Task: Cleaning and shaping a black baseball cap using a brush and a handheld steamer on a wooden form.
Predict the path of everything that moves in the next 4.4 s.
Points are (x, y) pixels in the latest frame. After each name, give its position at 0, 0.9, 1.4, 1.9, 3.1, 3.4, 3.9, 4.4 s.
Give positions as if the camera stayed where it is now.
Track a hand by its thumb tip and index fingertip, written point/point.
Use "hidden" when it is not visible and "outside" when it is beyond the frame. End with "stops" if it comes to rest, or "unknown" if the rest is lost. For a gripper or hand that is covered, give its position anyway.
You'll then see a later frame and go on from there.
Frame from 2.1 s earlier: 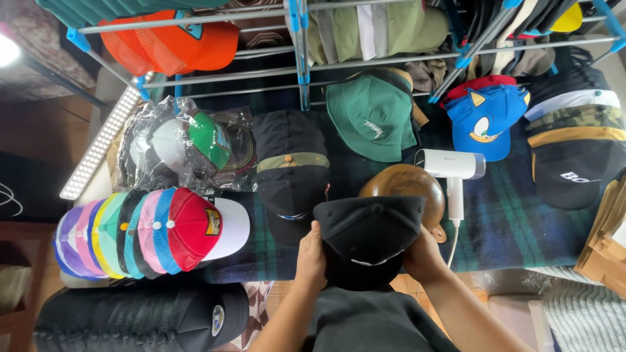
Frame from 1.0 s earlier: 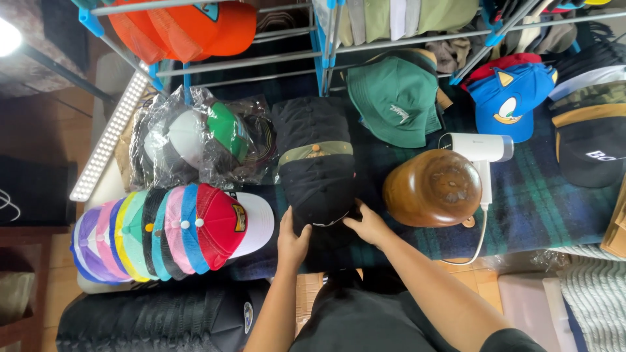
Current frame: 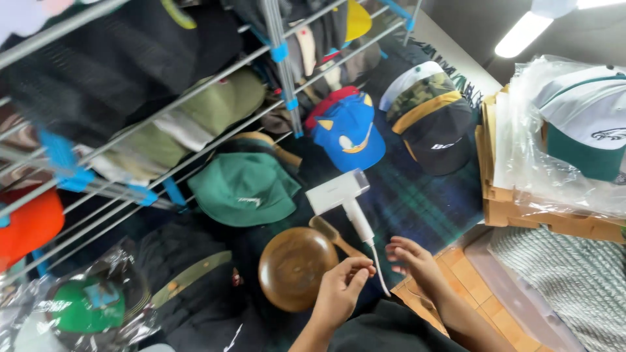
black cap with bold white BOKA lettering: (442, 138) (452, 145) (441, 198) (335, 324) (306, 273) (307, 268) (311, 268) (313, 268)
left hand: (365, 270)/(373, 266) (422, 193)/(410, 183) (398, 200)/(400, 190) (301, 301)/(299, 280) (302, 313)/(293, 316) (307, 308)/(300, 313) (310, 309)/(296, 307) (299, 306)/(293, 310)
right hand: (396, 250)/(391, 241) (457, 174)/(455, 170) (441, 216)/(413, 205) (348, 268)/(332, 261) (289, 224)/(285, 225) (285, 221)/(281, 226) (336, 226)/(331, 217) (350, 284)/(348, 277)

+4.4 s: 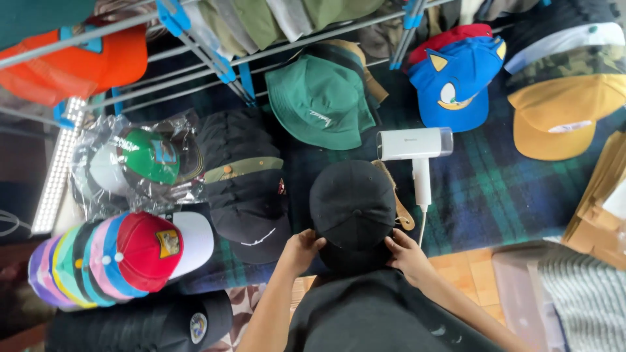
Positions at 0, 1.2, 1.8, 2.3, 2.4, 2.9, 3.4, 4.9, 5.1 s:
wooden brush: (394, 198) (394, 179) (482, 204) (413, 154) (394, 128) (453, 224) (365, 143) (402, 184) (402, 220)
left hand: (328, 239)/(320, 241) (340, 256)/(337, 259) (355, 243)/(330, 228) (353, 247)/(324, 229) (355, 245)/(323, 229) (351, 247)/(317, 225) (353, 243)/(324, 226) (342, 249)/(326, 240) (340, 250)/(326, 241)
right hand: (383, 237)/(381, 231) (392, 212)/(391, 190) (478, 239)/(464, 214) (402, 181)/(394, 154) (386, 147)/(376, 127) (452, 251)/(435, 236) (356, 170)/(329, 159) (403, 196)/(405, 180) (401, 235)/(407, 217)

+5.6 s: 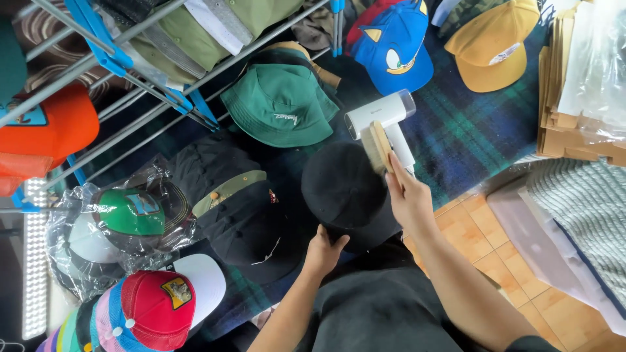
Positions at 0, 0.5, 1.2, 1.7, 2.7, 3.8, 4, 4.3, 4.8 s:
wooden brush: (380, 150) (388, 159) (395, 211) (331, 233) (367, 241) (358, 149) (367, 120) (281, 214) (346, 185)
left hand: (347, 235)/(332, 230) (348, 244)/(337, 244) (348, 246)/(342, 241) (303, 229)/(335, 230) (294, 232)/(329, 230) (298, 240)/(325, 232) (305, 243)/(326, 232) (314, 243)/(304, 221) (347, 220)/(340, 206)
right hand: (391, 178)/(392, 157) (390, 179)/(392, 159) (398, 241)/(400, 218) (358, 246)/(342, 240) (392, 253)/(385, 253) (380, 169)/(381, 172) (389, 129)/(380, 127) (317, 230)/(291, 206) (370, 204)/(362, 206)

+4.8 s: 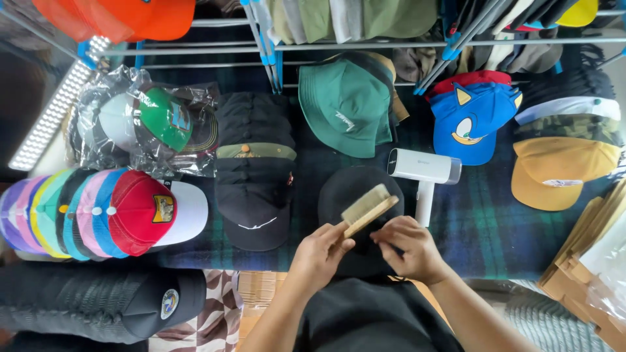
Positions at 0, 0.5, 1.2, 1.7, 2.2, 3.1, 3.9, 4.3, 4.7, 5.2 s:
black cap with bold white BOKA lettering: (358, 213) (370, 221) (360, 219) (366, 209) (356, 222) stops
wooden brush: (368, 211) (394, 163) (430, 178) (364, 144) (315, 183) (317, 165) (356, 183) (320, 174) (326, 247) (362, 278)
left hand: (351, 241)/(351, 225) (385, 191)/(372, 164) (424, 168)/(425, 175) (352, 140)/(354, 138) (308, 181)/(311, 170) (310, 191)/(308, 167) (338, 204)/(347, 190) (314, 194)/(312, 179) (330, 274)/(318, 257) (374, 310)/(360, 294)
right hand: (380, 241)/(372, 237) (382, 224)/(376, 221) (386, 234)/(380, 231) (388, 229)/(380, 231) (376, 217)/(367, 214) (385, 169)/(380, 154) (406, 176)/(415, 150) (351, 189)/(345, 173) (346, 199)/(339, 181) (346, 202)/(338, 191)

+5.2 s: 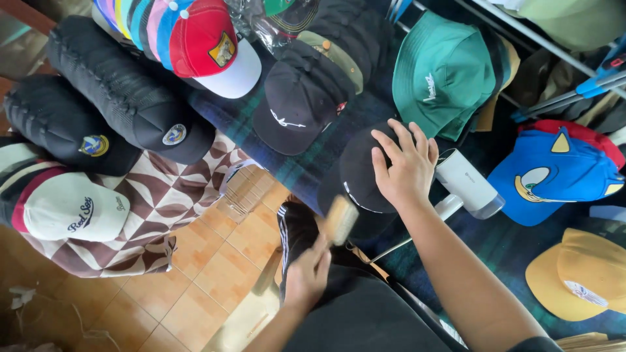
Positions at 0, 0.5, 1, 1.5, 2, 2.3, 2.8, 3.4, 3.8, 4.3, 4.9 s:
black cap with bold white BOKA lettering: (362, 181) (362, 181) (362, 181) (362, 181) (362, 181) (362, 181) (362, 181) (362, 181) (362, 181) (362, 181) (380, 177)
wooden brush: (336, 225) (309, 196) (326, 180) (346, 230) (363, 223) (311, 214) (335, 193) (324, 206) (400, 222) (276, 190) (362, 108)
left hand: (326, 255)/(325, 235) (287, 215)/(287, 210) (321, 204)/(318, 185) (334, 264)/(337, 246) (335, 232)/(344, 225) (307, 248)/(300, 227) (335, 225)/(325, 203) (301, 213)/(300, 204) (394, 229)/(388, 225) (259, 220)/(257, 204) (330, 131)/(331, 117)
right hand: (375, 146)/(375, 133) (376, 147)/(374, 135) (374, 148)/(374, 134) (374, 149)/(373, 134) (375, 151)/(375, 135) (375, 151)/(374, 135) (377, 151)/(374, 135) (381, 150)/(379, 134) (386, 147)/(380, 135) (404, 151)/(393, 134) (368, 212)/(426, 198)

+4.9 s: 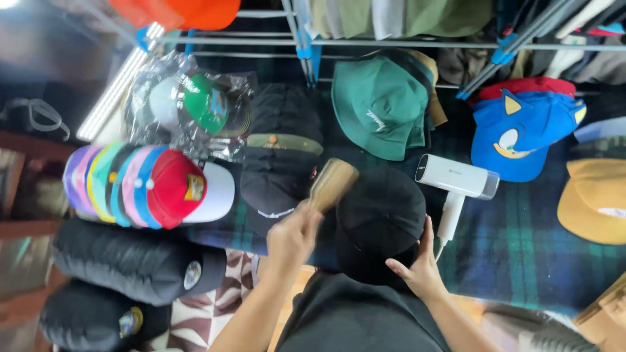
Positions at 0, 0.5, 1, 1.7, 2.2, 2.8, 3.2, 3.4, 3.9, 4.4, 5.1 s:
wooden brush: (330, 188) (380, 152) (396, 156) (467, 194) (549, 241) (519, 256) (523, 245) stops
white handheld steamer: (457, 179) (457, 179) (457, 179) (457, 179) (457, 179) (457, 179) (460, 177) (457, 177) (475, 196) (430, 168) (437, 160)
left hand: (315, 217)/(309, 203) (355, 162)/(350, 166) (368, 154)/(363, 153) (452, 176)/(436, 166) (505, 232)/(488, 238) (453, 238)/(454, 234) (368, 219)/(364, 203) (370, 224)/(358, 196) (369, 224)/(356, 182) (383, 231)/(372, 184) (399, 238)/(367, 179)
right hand: (388, 260)/(429, 216) (376, 250)/(429, 217) (374, 254)/(426, 219) (398, 272)/(407, 250) (482, 282)/(475, 248) (506, 260)/(512, 261) (442, 220)/(460, 205) (442, 217)/(456, 212) (477, 258)/(507, 219) (454, 228)/(462, 182) (476, 206)/(473, 162)

